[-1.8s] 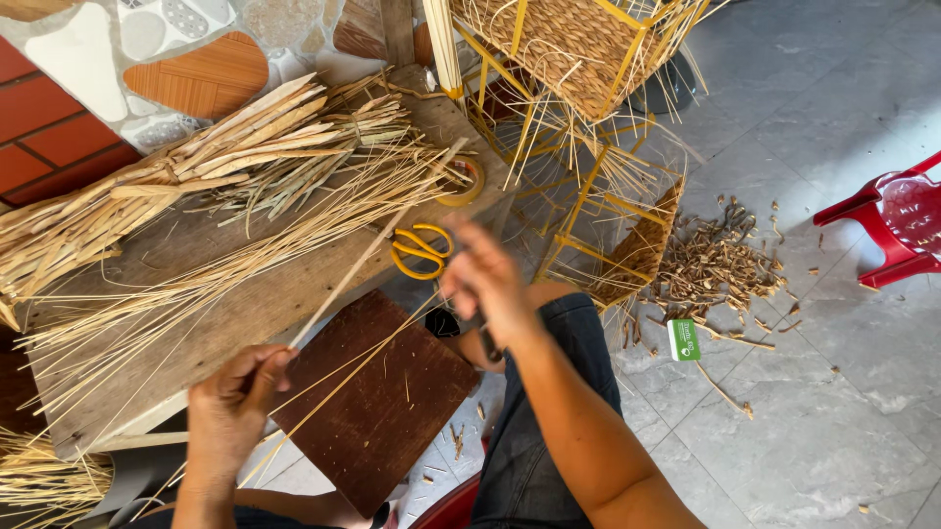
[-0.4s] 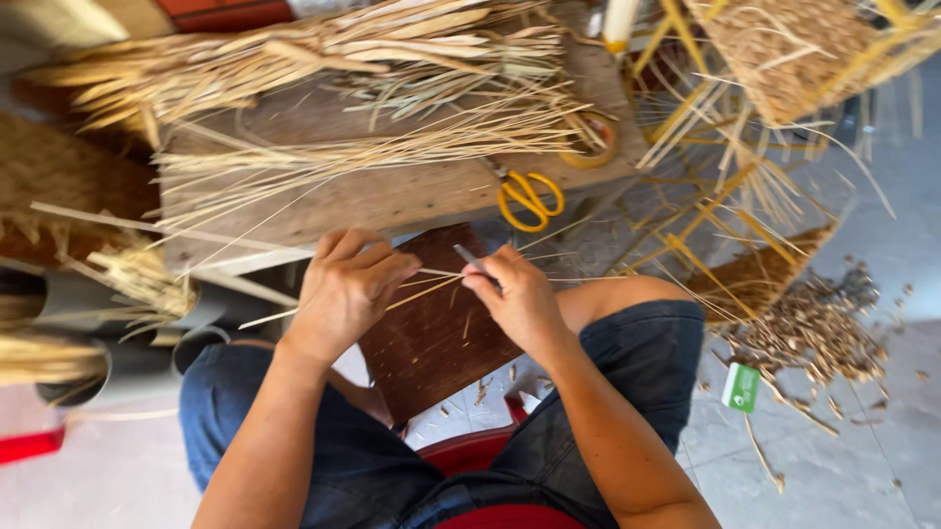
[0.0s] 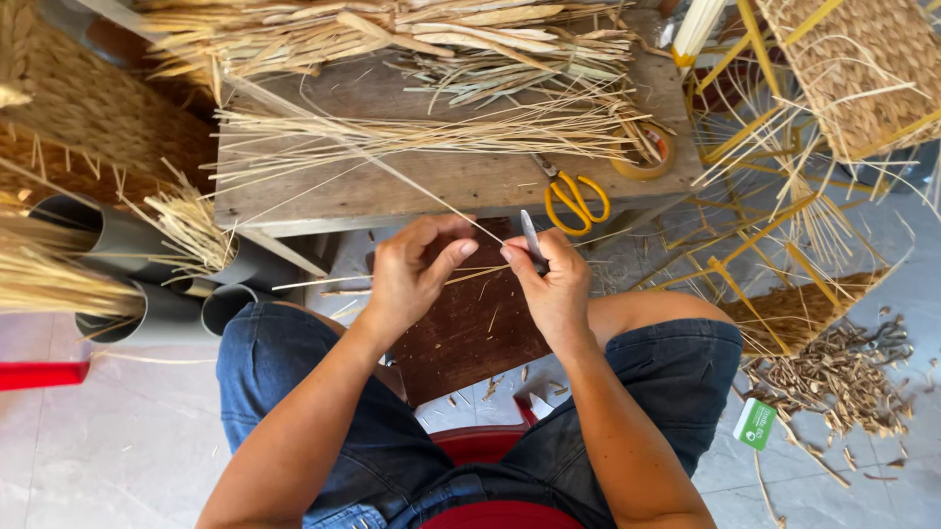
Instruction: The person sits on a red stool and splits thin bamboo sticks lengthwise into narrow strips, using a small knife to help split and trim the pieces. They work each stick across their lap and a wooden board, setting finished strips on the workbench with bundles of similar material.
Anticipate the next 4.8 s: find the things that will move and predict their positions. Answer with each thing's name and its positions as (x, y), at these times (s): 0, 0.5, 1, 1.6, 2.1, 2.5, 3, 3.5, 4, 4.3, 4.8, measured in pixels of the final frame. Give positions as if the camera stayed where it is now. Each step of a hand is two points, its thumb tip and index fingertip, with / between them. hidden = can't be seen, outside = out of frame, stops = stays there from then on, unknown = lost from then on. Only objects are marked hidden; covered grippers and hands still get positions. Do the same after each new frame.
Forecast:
small knife with dark handle: (535, 250) (520, 286) (567, 281) (714, 278) (536, 301) (635, 285) (731, 289) (715, 290) (682, 284) (652, 273) (636, 281)
thin bamboo strip: (375, 162) (540, 149) (647, 204) (498, 228) (612, 225) (499, 237) (474, 262) (437, 275) (457, 273) stops
left hand: (471, 245)/(463, 225) (458, 227)/(463, 221) (458, 255)/(467, 251) (396, 237)/(401, 236) (456, 263)/(463, 255) (406, 251)/(419, 248) (444, 263)/(444, 262) (444, 266)/(444, 262) (442, 138)/(441, 136) (447, 119)/(445, 116) (452, 97)/(450, 98)
right hand: (507, 249)/(514, 246) (508, 263)/(498, 224) (558, 245)/(548, 216) (751, 238)/(765, 208) (525, 273)/(521, 232) (646, 242)/(645, 213) (777, 257)/(779, 240) (749, 255)/(743, 244) (706, 259)/(701, 228) (674, 251)/(658, 225) (652, 250)/(636, 231)

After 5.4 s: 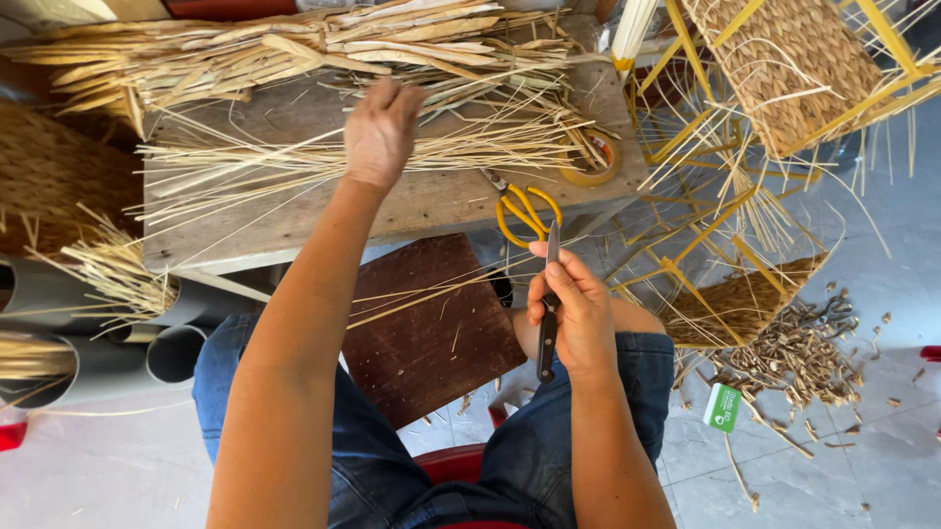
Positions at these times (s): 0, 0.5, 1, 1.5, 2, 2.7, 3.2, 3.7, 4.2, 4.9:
small knife with dark handle: (550, 301) (546, 320) (609, 297) (535, 316) (496, 334) (536, 318) (695, 304) (710, 303) (423, 369) (426, 396)
thin bamboo strip: (419, 85) (508, 262) (411, 268) (367, 278) (312, 290) (350, 299) (483, 243) (503, 260) (371, 338) (345, 331)
left hand: (415, 107)/(423, 100) (458, 273)/(455, 264) (371, 278)/(374, 268) (423, 287)/(426, 271) (439, 305)/(443, 281) (379, 303)/(380, 290) (307, 259)/(301, 252) (249, 264)/(255, 255) (348, 310)/(342, 290) (336, 344)/(337, 325)
right hand: (552, 266)/(534, 246) (544, 293)/(539, 251) (614, 271)/(615, 239) (540, 293)/(533, 257) (494, 315)/(489, 268) (547, 292)/(552, 246) (729, 278)/(752, 250) (744, 281)/(767, 258) (427, 350)/(412, 314) (426, 374)/(417, 320)

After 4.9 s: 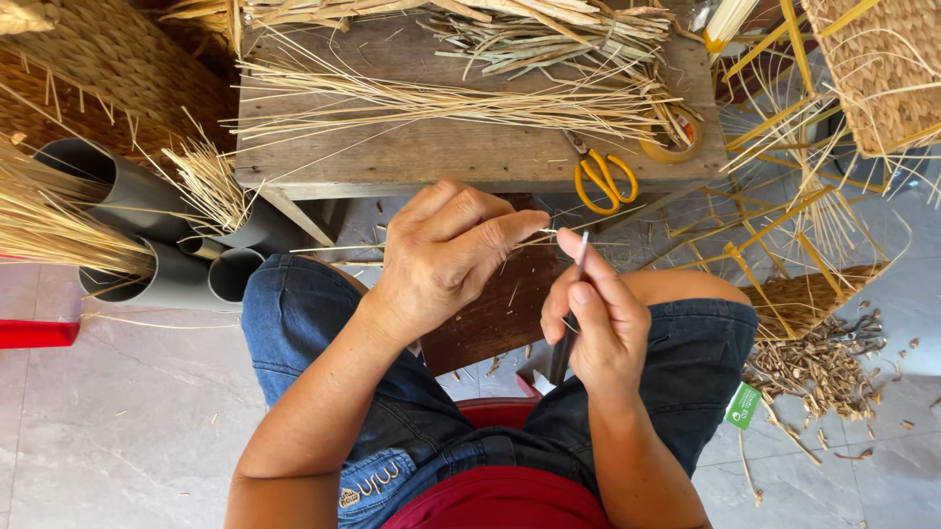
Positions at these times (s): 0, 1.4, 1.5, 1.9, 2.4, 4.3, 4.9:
small knife with dark handle: (570, 309) (613, 255) (618, 255) (612, 263) (567, 288) (787, 446) (643, 452)
thin bamboo strip: (515, 234) (540, 200) (548, 204) (551, 218) (514, 215) (11, 528) (526, 450)
left hand: (513, 241)/(538, 215) (530, 208)/(534, 198) (535, 212)/(539, 202) (552, 222)/(558, 211) (537, 208)/(547, 212) (438, 260)/(438, 257) (608, 424)/(611, 412)
right hand: (573, 288)/(571, 237) (619, 236)/(664, 177) (622, 235)/(667, 180) (611, 242)/(632, 198) (557, 273)/(550, 230) (783, 404)/(782, 390) (633, 433)/(620, 379)

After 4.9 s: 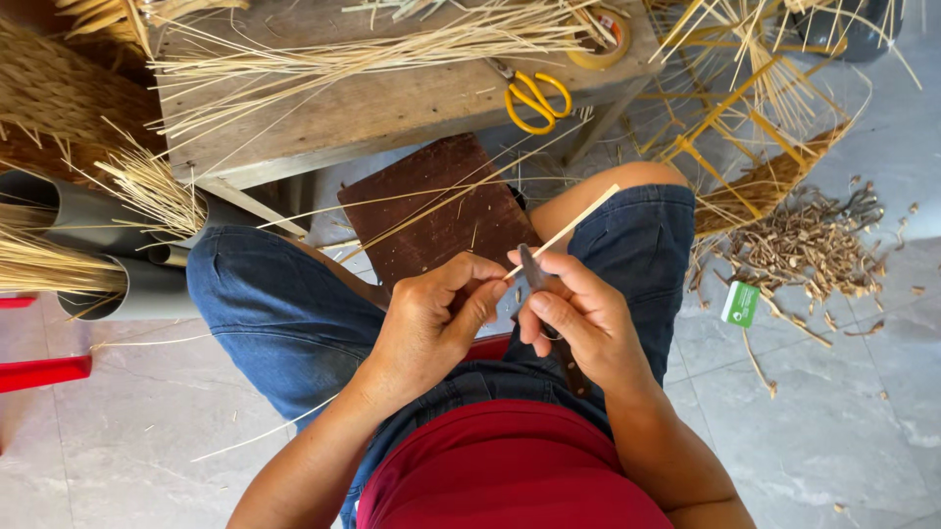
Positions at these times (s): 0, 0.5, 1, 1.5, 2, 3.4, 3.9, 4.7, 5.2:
small knife with dark handle: (550, 314) (579, 318) (594, 323) (668, 307) (656, 301) (556, 322) (665, 288) (591, 300) (541, 347)
thin bamboo strip: (434, 332) (423, 348) (429, 359) (417, 350) (413, 359) (419, 358) (424, 362) (467, 320) (382, 239)
left hand: (502, 290)/(504, 280) (480, 320)/(483, 320) (488, 335)/(489, 334) (466, 322)/(465, 330) (465, 331)/(463, 338) (478, 324)/(476, 322) (480, 330)/(479, 334) (530, 360)/(533, 334) (444, 256)/(470, 252)
right hand: (536, 298)/(520, 253) (563, 298)/(542, 264) (583, 300)/(566, 266) (682, 275)/(675, 218) (659, 253)/(648, 216) (542, 319)/(532, 269) (686, 249)/(715, 198) (597, 271)/(588, 232) (527, 323)/(502, 311)

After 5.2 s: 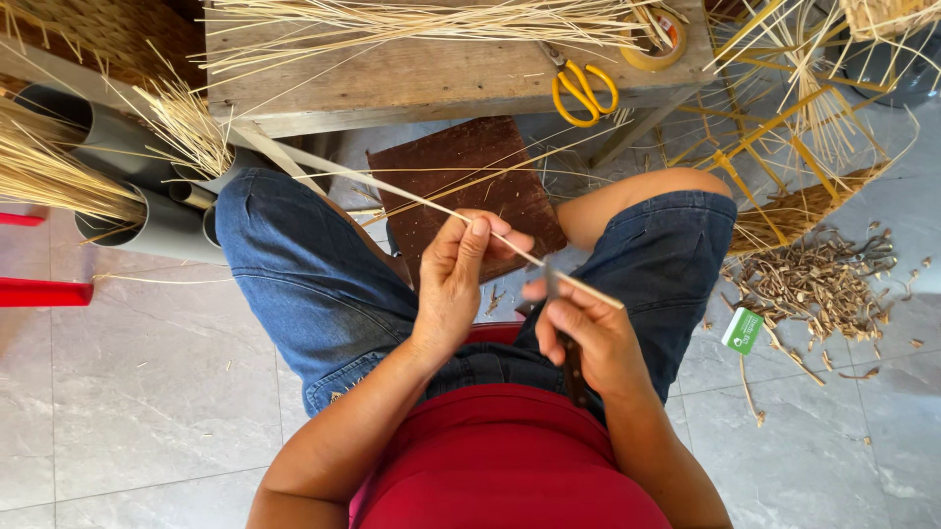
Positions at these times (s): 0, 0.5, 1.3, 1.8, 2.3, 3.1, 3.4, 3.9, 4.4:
small knife with dark handle: (563, 332) (639, 332) (610, 296) (598, 320) (588, 307) (637, 292) (676, 285) (592, 312) (592, 308)
thin bamboo strip: (423, 201) (484, 146) (682, 196) (644, 182) (702, 207) (703, 215) (698, 229) (665, 203) (638, 235)
left hand: (484, 226)/(509, 228) (491, 249)/(515, 246) (483, 302)/(490, 304) (485, 299)/(495, 297) (474, 302)/(483, 289) (448, 317)/(468, 300) (415, 319)/(434, 300) (500, 304)/(512, 292) (489, 301)/(494, 290)
right hand: (553, 307)/(529, 292) (627, 312)/(605, 273) (602, 267)/(587, 238) (579, 289)/(568, 241) (575, 280)/(563, 246) (631, 260)/(619, 231) (672, 252)/(659, 224) (580, 284)/(566, 244) (580, 281)/(565, 252)

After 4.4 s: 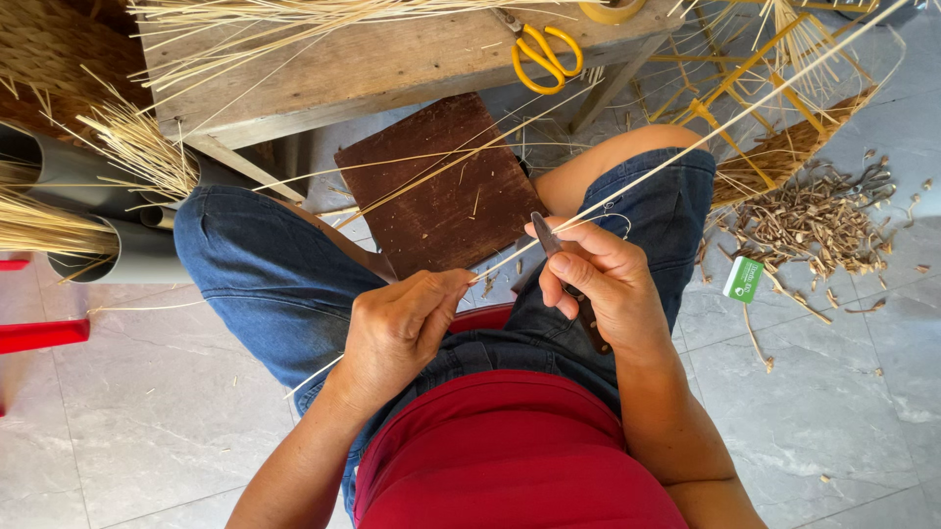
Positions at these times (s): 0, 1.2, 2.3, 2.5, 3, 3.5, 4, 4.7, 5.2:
small knife with dark handle: (569, 282) (568, 288) (694, 255) (785, 253) (582, 292) (627, 273) (712, 271) (701, 270) (546, 292)
thin bamboo strip: (606, 201) (549, 239) (441, 310) (385, 299) (463, 299) (447, 317) (429, 322) (438, 302) (509, 216)
left hand: (461, 290)/(465, 278) (465, 308)/(469, 278) (410, 326)/(422, 319) (377, 311)/(393, 308) (451, 311)/(460, 310) (433, 327)/(443, 316) (407, 332)/(419, 322) (433, 311)/(442, 308) (480, 299)/(471, 265)
right hand: (554, 257)/(535, 229) (555, 264)/(535, 235) (723, 208)/(716, 179) (832, 208)/(836, 177) (579, 264)/(568, 211) (622, 242)/(600, 215) (742, 222)/(736, 194) (712, 238)/(720, 187) (538, 289)/(543, 217)

